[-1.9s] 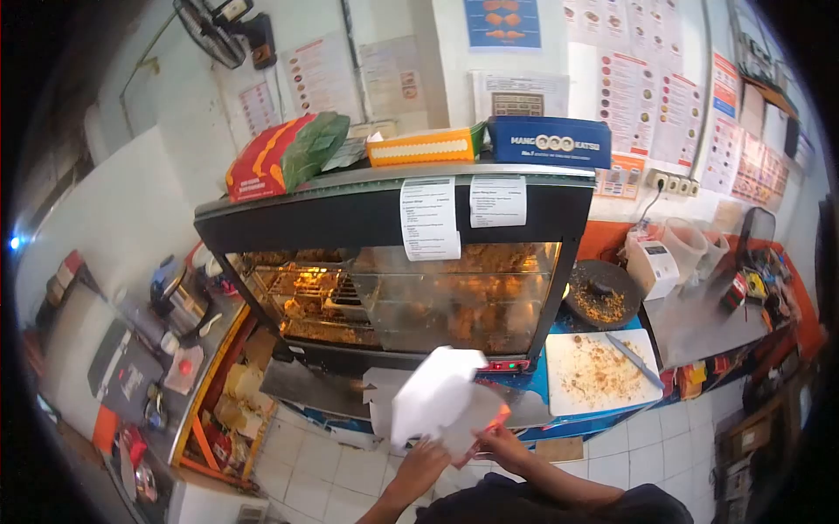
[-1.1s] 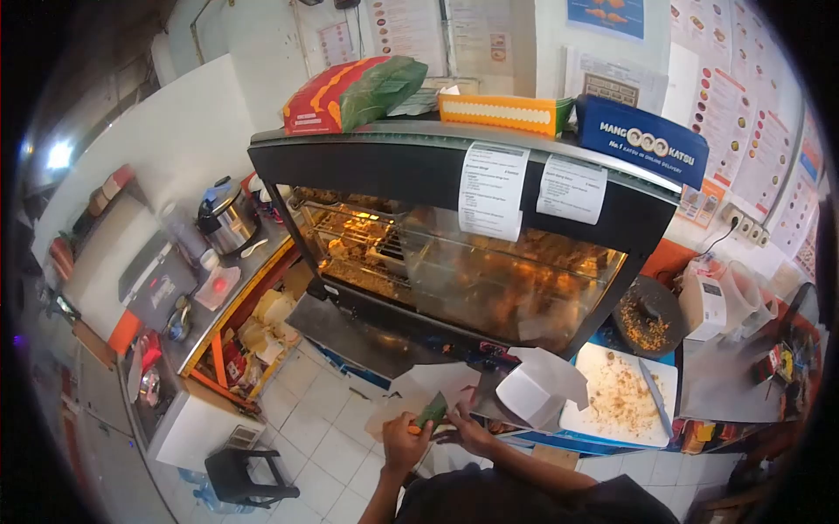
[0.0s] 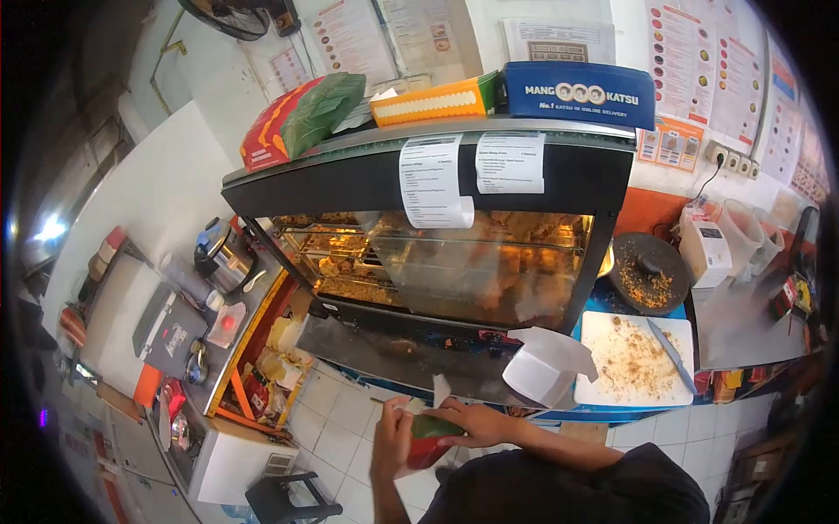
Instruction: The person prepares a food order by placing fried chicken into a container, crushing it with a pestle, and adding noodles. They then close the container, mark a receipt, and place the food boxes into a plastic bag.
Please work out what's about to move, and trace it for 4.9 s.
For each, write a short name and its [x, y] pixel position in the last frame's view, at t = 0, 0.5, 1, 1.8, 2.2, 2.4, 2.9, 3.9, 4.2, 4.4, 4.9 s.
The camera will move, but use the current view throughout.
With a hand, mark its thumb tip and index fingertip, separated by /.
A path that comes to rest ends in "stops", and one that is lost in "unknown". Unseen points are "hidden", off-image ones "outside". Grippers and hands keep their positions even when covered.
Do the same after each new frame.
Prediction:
red and green takeaway box with white interior: [427, 434] [448, 408] [420, 409] [451, 360] [463, 355] stops
left hand: [406, 417]/[409, 411] [411, 415]/[420, 401] [406, 392]/[414, 388] [423, 388]/[426, 389] [432, 387]/[448, 372] [433, 431]/[440, 411] [594, 339]/[594, 327] [329, 419]/[322, 413] [247, 412]/[245, 410] [236, 399]/[236, 399] [192, 365]/[187, 359]
right hand: [442, 441]/[428, 408] [478, 386]/[478, 384] [440, 429]/[429, 406] [557, 434]/[544, 425] [583, 304]/[581, 302] [587, 295]/[586, 292] [615, 364]/[614, 360] [319, 347]/[293, 334] [243, 358]/[228, 367] [227, 353]/[220, 366] [190, 326]/[187, 328]

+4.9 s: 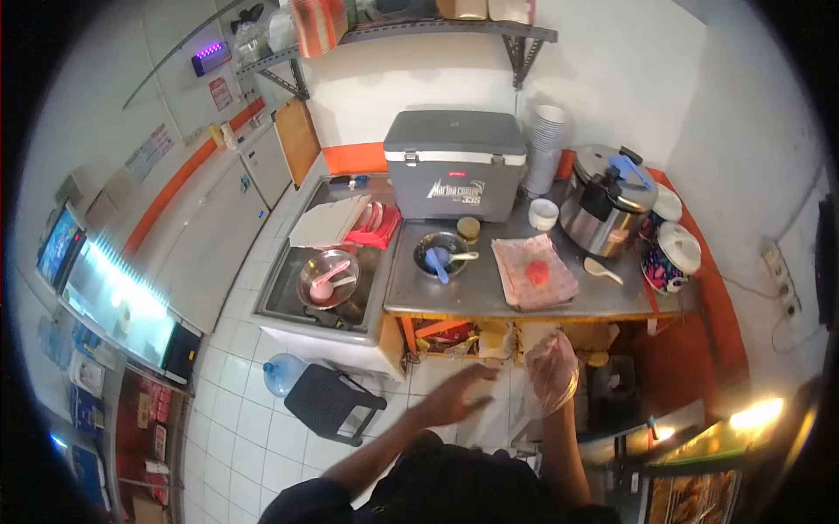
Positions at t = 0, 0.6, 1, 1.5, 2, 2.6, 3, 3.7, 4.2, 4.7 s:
gray cooler lid: [455, 132] [453, 132] [451, 111] [457, 101] [465, 109] [489, 149] stops
white wrapped rice portion: hidden hidden hidden hidden [439, 134] [503, 343] outside outside hidden hidden
left hand: [492, 399]/[495, 376] [438, 146]/[439, 111] [437, 109]/[432, 88] [449, 174]/[461, 165] [439, 137]/[445, 122] [498, 354]/[520, 338] outside outside outside [544, 513]/[547, 501]
right hand: [561, 337]/[555, 337] [497, 176]/[490, 177] [479, 115]/[469, 115] [469, 88]/[465, 101] [466, 100]/[459, 116] [532, 336]/[537, 339] outside outside [678, 499]/[686, 495] [684, 483]/[690, 483]

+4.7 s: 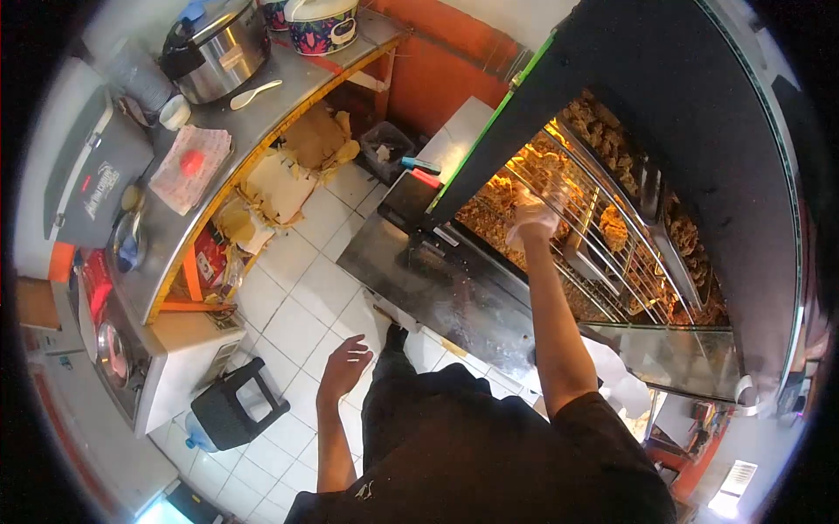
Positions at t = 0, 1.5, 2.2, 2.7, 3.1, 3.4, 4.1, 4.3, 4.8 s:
golden fried chicken piece: hidden [655, 435] [678, 349] stops
darker fried chicken piece: hidden [644, 444] [675, 393] [687, 367] stops
black stone pestle: hidden hidden hidden [683, 335] [708, 339] [698, 340] [678, 345] [691, 333] [678, 348]
left hand: [371, 356]/[365, 339] [484, 423]/[481, 411] [548, 451]/[534, 441] [563, 482]/[554, 475] [582, 490]/[571, 487] [560, 477]/[552, 469] [569, 474]/[560, 470] stops
right hand: [518, 195]/[530, 188] [665, 448]/[659, 434] [681, 359]/[690, 354] [682, 343]/[684, 332] [714, 341]/[708, 339] [701, 340]/[697, 348] [684, 340]/[681, 340] [692, 334]/[688, 338] [682, 343]/[676, 345]

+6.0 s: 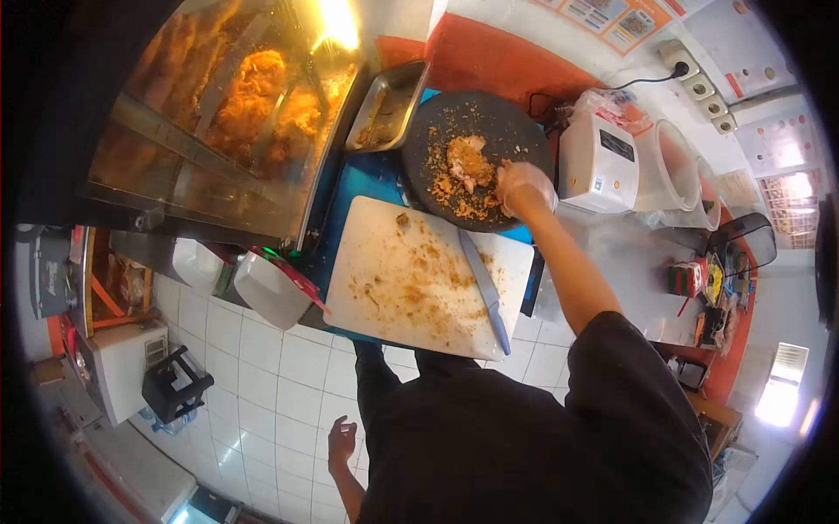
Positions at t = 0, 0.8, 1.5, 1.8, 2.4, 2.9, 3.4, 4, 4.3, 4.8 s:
darker fried chicken piece: [507, 189] [507, 189] [507, 189] [508, 185] [501, 201] [379, 262] [290, 292] [299, 296] stops
black stone pestle: [505, 179] [512, 178] [512, 126] [491, 149] stops
left hand: [354, 425]/[345, 417] [352, 428]/[345, 420] [361, 450]/[355, 443] [365, 444]/[359, 437] [363, 435]/[359, 430] [329, 438]/[325, 429] [288, 437]/[285, 432] [345, 432]/[340, 425] [345, 435]/[339, 427] [351, 436]/[348, 430]
right hand: [507, 166]/[512, 162] [519, 183]/[519, 180] [530, 135]/[534, 134] [498, 188]/[524, 157] [500, 201]/[499, 189] [371, 255]/[357, 240] [275, 303]/[284, 289] [467, 193]/[482, 177] [436, 157]/[469, 135] [453, 154]/[455, 145]

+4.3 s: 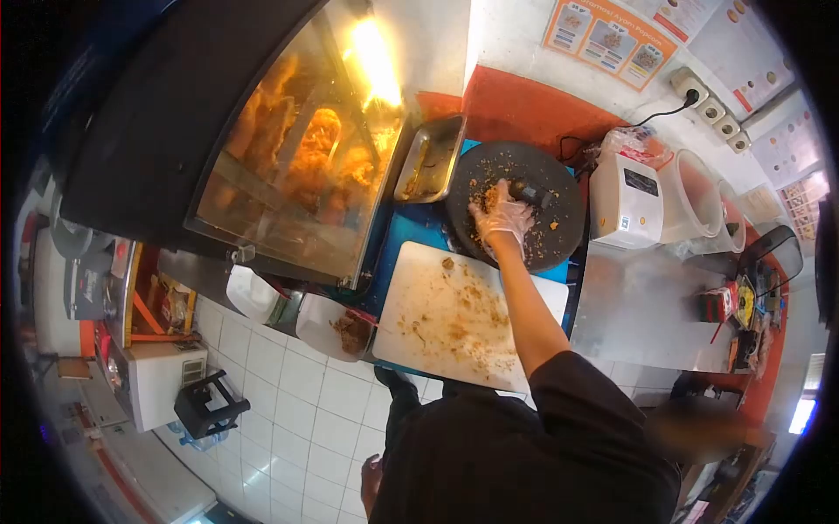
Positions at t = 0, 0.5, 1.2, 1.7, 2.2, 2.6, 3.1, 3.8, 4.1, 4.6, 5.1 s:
red and green takeaway box with white interior: [256, 293] [256, 293] [256, 293] [256, 293] [236, 289] [259, 279] [256, 286] stops
golden fried chicken piece: [494, 200] [493, 208] [423, 311] [252, 285] [276, 294] stops
left hand: [382, 462]/[377, 455] [389, 463]/[386, 458] [340, 449]/[340, 444] [317, 480]/[318, 477] [231, 330]/[207, 313] [254, 293]/[242, 268] [228, 311]/[227, 298] [321, 328]/[333, 303] [296, 345]/[292, 329] [373, 458]/[362, 457] [503, 457]/[492, 447]
right hand: [477, 207]/[506, 185] [492, 202]/[493, 194] [397, 298]/[372, 287] [229, 278]/[232, 282] [259, 275]/[255, 279] [259, 281]/[266, 279] [254, 327]/[253, 312] [413, 396]/[416, 387] [447, 399]/[451, 389] [567, 406]/[570, 395] [701, 464]/[702, 456]

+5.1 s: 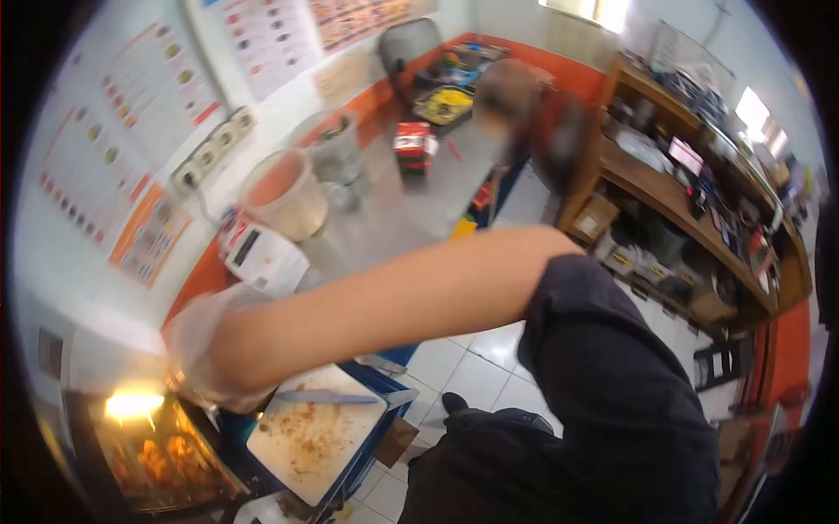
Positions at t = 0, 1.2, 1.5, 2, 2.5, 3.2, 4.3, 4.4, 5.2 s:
short white paper receipt: hidden hidden hidden hidden hidden hidden outside outside [364, 393]
left hand: [418, 463]/[409, 466] [439, 482]/[434, 484] [431, 504]/[428, 506] [366, 456]/[337, 447] [280, 510]/[269, 512] outside outside outside outside
right hand: [240, 383]/[235, 379] [350, 460]/[342, 452] [325, 396]/[321, 389] [337, 409]/[344, 390] outside [217, 483]/[201, 470] outside outside [392, 411]/[363, 350]

